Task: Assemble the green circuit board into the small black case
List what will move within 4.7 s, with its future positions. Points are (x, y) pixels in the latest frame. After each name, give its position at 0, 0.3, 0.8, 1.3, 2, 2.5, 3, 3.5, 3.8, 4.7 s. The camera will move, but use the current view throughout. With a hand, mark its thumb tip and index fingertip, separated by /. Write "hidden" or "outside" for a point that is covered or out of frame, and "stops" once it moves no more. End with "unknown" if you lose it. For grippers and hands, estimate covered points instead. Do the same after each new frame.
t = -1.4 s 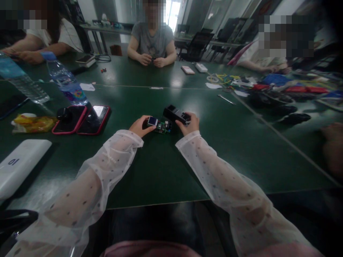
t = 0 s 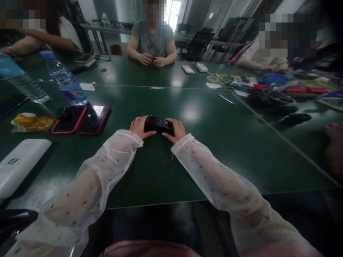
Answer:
small black case: (159, 125) (160, 125) (160, 124) (161, 125) (170, 112) (176, 115) (176, 117) (176, 117) (176, 117) (177, 112)
right hand: (163, 134)/(165, 120) (164, 134)/(165, 119) (165, 132)/(166, 118) (165, 132)/(166, 118) (170, 123)/(179, 110) (177, 122)/(184, 113) (177, 121)/(186, 112) (177, 124)/(185, 113) (178, 122)/(187, 112) (178, 120)/(185, 110)

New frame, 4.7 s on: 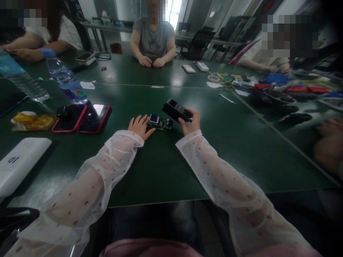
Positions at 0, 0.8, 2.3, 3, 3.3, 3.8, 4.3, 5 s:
small black case: (177, 111) (163, 122) (162, 123) (178, 111) (179, 116) (179, 116) (173, 118) (163, 121)
right hand: (179, 119)/(186, 109) (166, 130)/(168, 118) (165, 130)/(168, 117) (179, 120)/(188, 111) (179, 122)/(188, 113) (179, 122)/(190, 111) unknown

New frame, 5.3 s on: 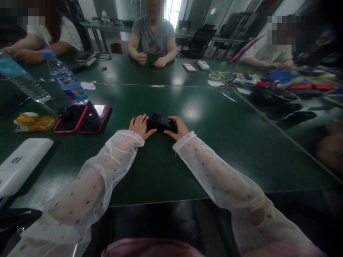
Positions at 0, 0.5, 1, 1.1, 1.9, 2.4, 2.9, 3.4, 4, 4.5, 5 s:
small black case: (162, 123) (163, 123) (162, 124) (162, 123) (162, 123) (162, 122) (164, 122) (165, 121) (187, 108) (183, 113) (183, 114)
right hand: (165, 132)/(168, 118) (166, 131)/(167, 118) (166, 131)/(167, 118) (166, 131)/(167, 118) (166, 131)/(167, 118) (166, 131)/(168, 118) (167, 130)/(169, 117) (168, 128)/(171, 115) (185, 116)/(195, 106) (184, 120)/(191, 111) (183, 121)/(192, 111)

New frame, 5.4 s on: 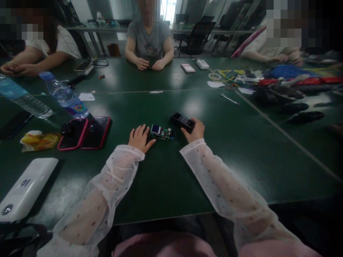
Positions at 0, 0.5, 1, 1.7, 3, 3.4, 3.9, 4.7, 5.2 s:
small black case: (182, 122) (185, 118) (166, 126) (162, 133) (162, 133) (190, 112) (181, 120) stops
green circuit board with small screen: (161, 133) (161, 133) (161, 133) hidden hidden (161, 138) (160, 139) (162, 141) (162, 141)
right hand: (183, 129)/(191, 119) (184, 126)/(192, 116) (169, 135)/(174, 121) (166, 140)/(167, 128) (165, 141)/(167, 129) (187, 121)/(196, 114) (181, 127)/(188, 118) (180, 130)/(187, 119) (180, 130)/(186, 120)

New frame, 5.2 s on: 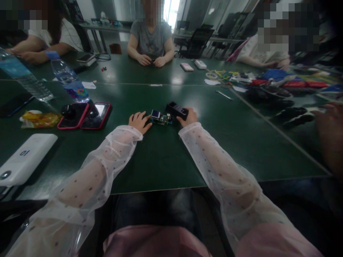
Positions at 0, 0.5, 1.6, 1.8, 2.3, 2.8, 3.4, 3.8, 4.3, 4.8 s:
small black case: (177, 111) (166, 111) (162, 117) (160, 116) (155, 107) (158, 98) (149, 99) (148, 100) (146, 101) (143, 105)
left hand: (151, 123)/(150, 116) (151, 123)/(149, 116) (157, 118)/(152, 109) (152, 111)/(151, 110) (146, 100)/(147, 101) (154, 94)/(153, 97) (136, 93)/(145, 97) (145, 92)/(147, 95) (144, 91)/(147, 96) (142, 93)/(147, 96)
right hand: (177, 118)/(183, 109) (168, 120)/(174, 107) (164, 126)/(167, 115) (160, 126)/(164, 115) (153, 113)/(159, 108) (160, 98)/(156, 100) (150, 97)/(146, 102) (153, 95)/(150, 100) (145, 106)/(151, 97) (146, 100)/(148, 96)

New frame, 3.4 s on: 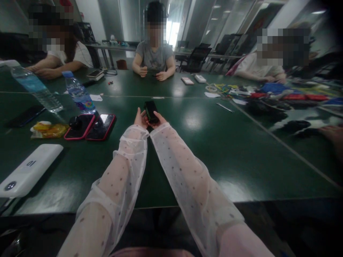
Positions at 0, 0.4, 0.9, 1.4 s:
small black case: (152, 112) (151, 113) (149, 114) (147, 118)
left hand: (140, 107)/(148, 110) (148, 105)/(150, 108) (147, 105)/(150, 109) (146, 106)/(150, 110)
right hand: (153, 110)/(149, 115) (156, 109)/(153, 113) (148, 119)/(154, 110) (149, 113)/(151, 109)

